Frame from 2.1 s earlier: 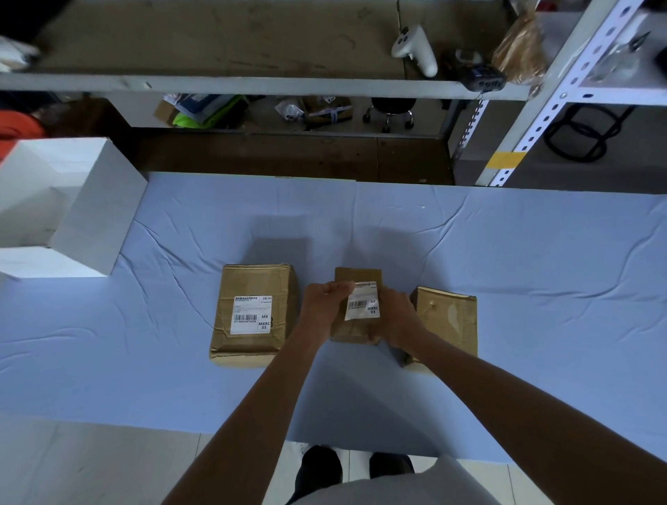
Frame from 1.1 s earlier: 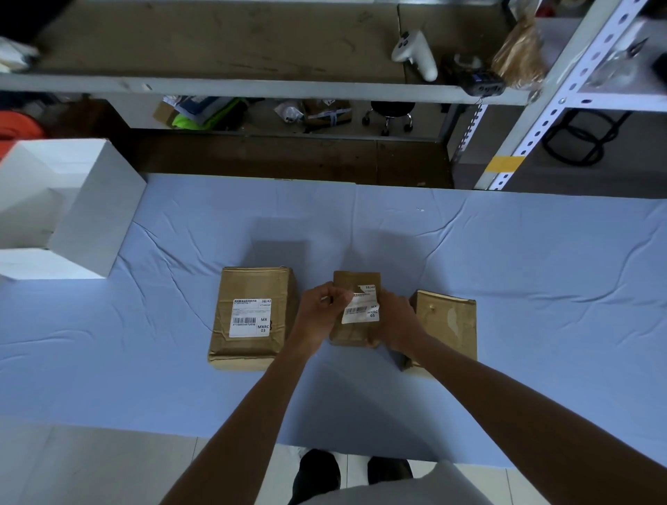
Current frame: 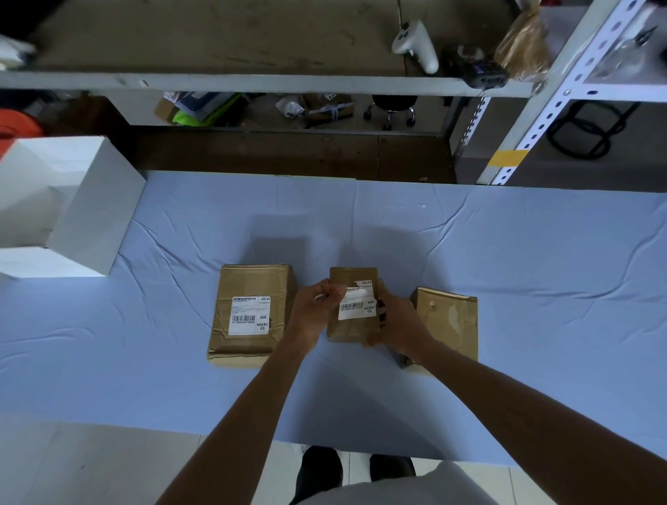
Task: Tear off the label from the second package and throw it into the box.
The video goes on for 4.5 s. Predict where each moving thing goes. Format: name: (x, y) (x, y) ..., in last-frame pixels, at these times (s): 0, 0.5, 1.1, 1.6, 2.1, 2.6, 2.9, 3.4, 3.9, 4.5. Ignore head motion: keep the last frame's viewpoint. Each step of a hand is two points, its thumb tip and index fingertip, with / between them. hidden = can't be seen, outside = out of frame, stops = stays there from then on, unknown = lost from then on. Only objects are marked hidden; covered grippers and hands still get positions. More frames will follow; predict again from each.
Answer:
white barcode label: (357, 302) (359, 302) (354, 309) (352, 313) (342, 320) (346, 325) (352, 315) (351, 320) (333, 315) (336, 295)
left hand: (344, 291)/(349, 293) (343, 290)/(347, 290) (343, 294)/(346, 296) (343, 296)/(343, 301) (342, 282)/(337, 301) (348, 293)/(347, 300) (349, 304)/(344, 303) (346, 302)/(336, 309) (333, 288)/(327, 300) (328, 285)/(324, 288)
right hand: (365, 350)/(368, 286) (370, 345)/(370, 282) (368, 345)/(371, 279) (365, 346)/(377, 277) (366, 343)/(382, 276) (366, 349)/(381, 276) (362, 350)/(379, 279) (364, 353)/(379, 280) (364, 351)/(377, 290) (361, 336)/(368, 317)

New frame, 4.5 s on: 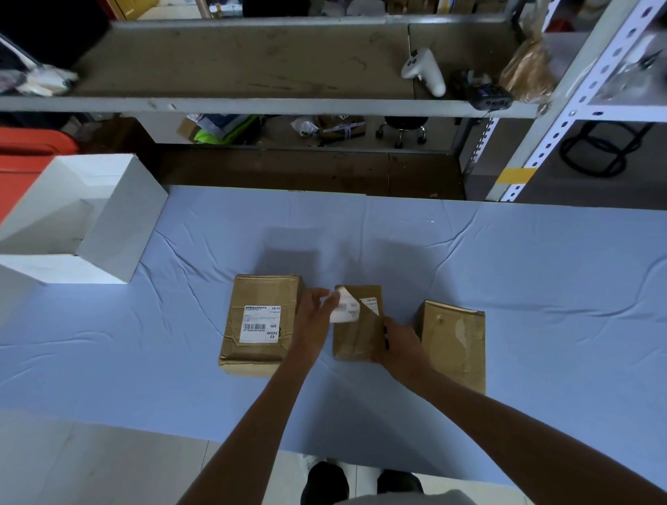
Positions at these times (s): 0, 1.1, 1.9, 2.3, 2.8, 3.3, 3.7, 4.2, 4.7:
white barcode label: (344, 306) (341, 271) (334, 272) (337, 272) (332, 274) (325, 267) (328, 272) (331, 263) (321, 263)
left hand: (337, 295)/(332, 298) (352, 305)/(333, 275) (355, 308)/(325, 274) (354, 307)/(327, 274) (357, 308)/(325, 277) (352, 308)/(321, 274) (356, 309)/(322, 274) (362, 305)/(324, 267) (357, 305)/(318, 268)
right hand: (368, 347)/(375, 329) (379, 344)/(381, 335) (377, 349)/(384, 341) stops

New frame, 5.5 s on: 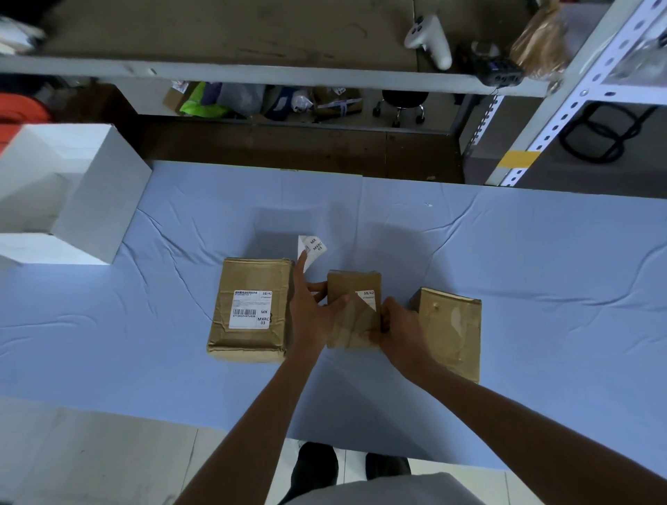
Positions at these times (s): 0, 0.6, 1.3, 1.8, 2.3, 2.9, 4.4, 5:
white barcode label: (311, 250) (310, 258) (311, 259) (305, 249) (311, 270) (315, 268) (334, 264) (330, 261)
left hand: (347, 290)/(307, 256) (351, 292)/(303, 257) (354, 292)/(308, 255) (356, 294)/(305, 253) (339, 298)/(308, 272) (352, 297)/(324, 269) (356, 288)/(335, 271) (355, 290)/(333, 269)

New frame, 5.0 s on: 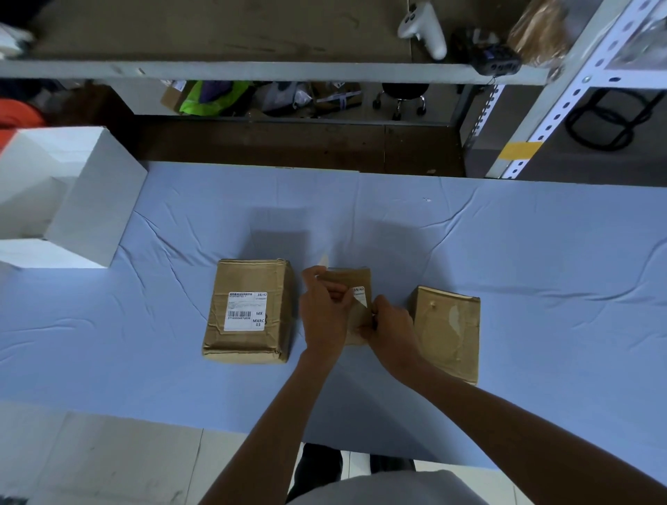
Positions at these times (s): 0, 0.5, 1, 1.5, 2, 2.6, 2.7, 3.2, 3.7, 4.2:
white barcode label: (323, 261) (318, 257) (322, 257) (332, 261) (327, 257) (336, 263) (336, 264) (336, 264) (332, 263) (313, 260)
left hand: (350, 290)/(327, 269) (342, 285)/(320, 263) (347, 282)/(325, 263) (340, 281)/(333, 268) (344, 279)/(328, 266) (339, 280)/(333, 270) (339, 282)/(332, 270) (337, 288)/(332, 271) (333, 280)/(327, 268) (310, 267)/(292, 260)
right hand: (369, 324)/(374, 322) (363, 324)/(358, 300) (369, 325)/(362, 296) (367, 323)/(363, 295) (368, 322)/(359, 299) (369, 322)/(358, 297) (368, 321)/(358, 297) (370, 321)/(360, 298) (369, 323)/(364, 298) (362, 333)/(371, 272)

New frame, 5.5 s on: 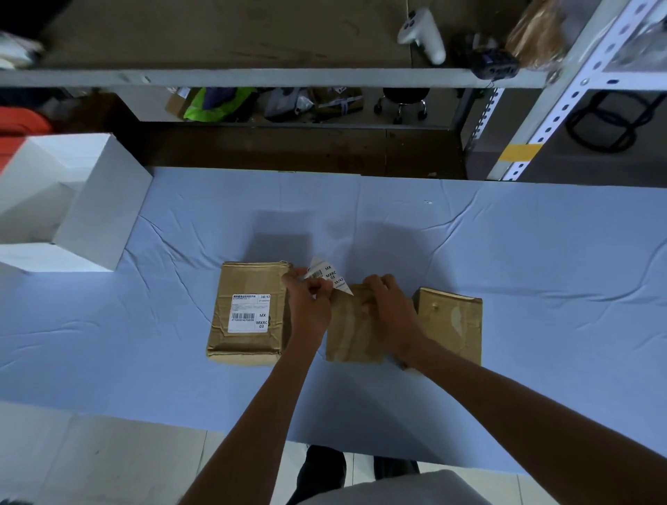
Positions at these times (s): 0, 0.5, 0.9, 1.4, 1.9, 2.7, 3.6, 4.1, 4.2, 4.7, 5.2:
white barcode label: (327, 276) (321, 279) (321, 280) (319, 273) (334, 280) (339, 273) (349, 268) (344, 269) (344, 268) (331, 270) (338, 261)
left hand: (326, 283)/(306, 271) (321, 286)/(300, 276) (320, 287)/(302, 276) (317, 282)/(302, 270) (320, 279)/(317, 274) (331, 275)/(327, 273) (352, 273)/(342, 263) (343, 266)/(343, 262) (340, 270)/(342, 266) (319, 267)/(331, 272) (334, 258)/(334, 258)
right hand: (369, 308)/(364, 285) (344, 334)/(360, 286) (376, 298)/(365, 290) (363, 289)/(363, 280) (340, 282)/(342, 273) (348, 281)/(351, 261) (355, 272)/(354, 265) (343, 275)/(344, 268) (343, 276)/(345, 273) (336, 268)/(334, 273) (337, 263)/(336, 261)

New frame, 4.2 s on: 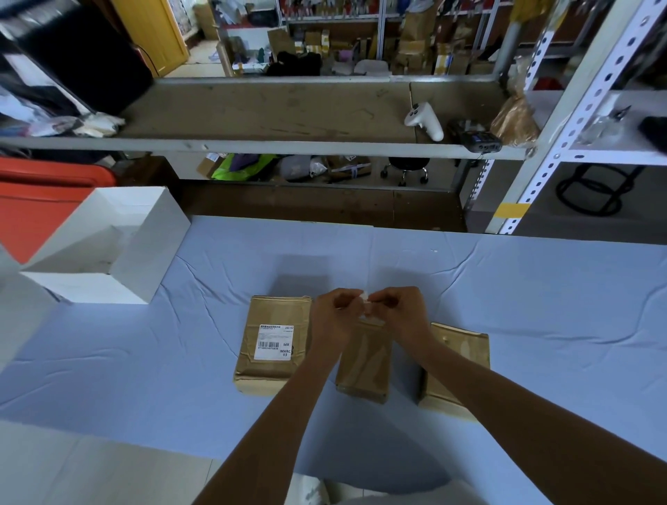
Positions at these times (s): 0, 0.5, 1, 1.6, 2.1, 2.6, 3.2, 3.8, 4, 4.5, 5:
white barcode label: (365, 298) (354, 298) (360, 291) (360, 285) (357, 303) (329, 306) (294, 309) (153, 320) (146, 297) (118, 250) (82, 219)
left hand: (361, 299)/(363, 296) (343, 297)/(354, 299) (356, 289)/(356, 288) (355, 288)/(359, 287) (345, 290)/(355, 295) (326, 291)/(334, 292) (288, 312)/(288, 309) (150, 324)/(149, 319) (115, 316)/(110, 306) (80, 277)/(83, 269) (55, 263)/(60, 257)
right hand: (364, 304)/(366, 302) (358, 296)/(357, 301) (359, 292)/(358, 291) (367, 289)/(357, 287) (360, 282)/(356, 293) (344, 287)/(346, 281) (294, 311)/(296, 304) (152, 320)/(159, 316) (143, 300)/(142, 292) (118, 252)/(117, 246) (82, 218)/(80, 219)

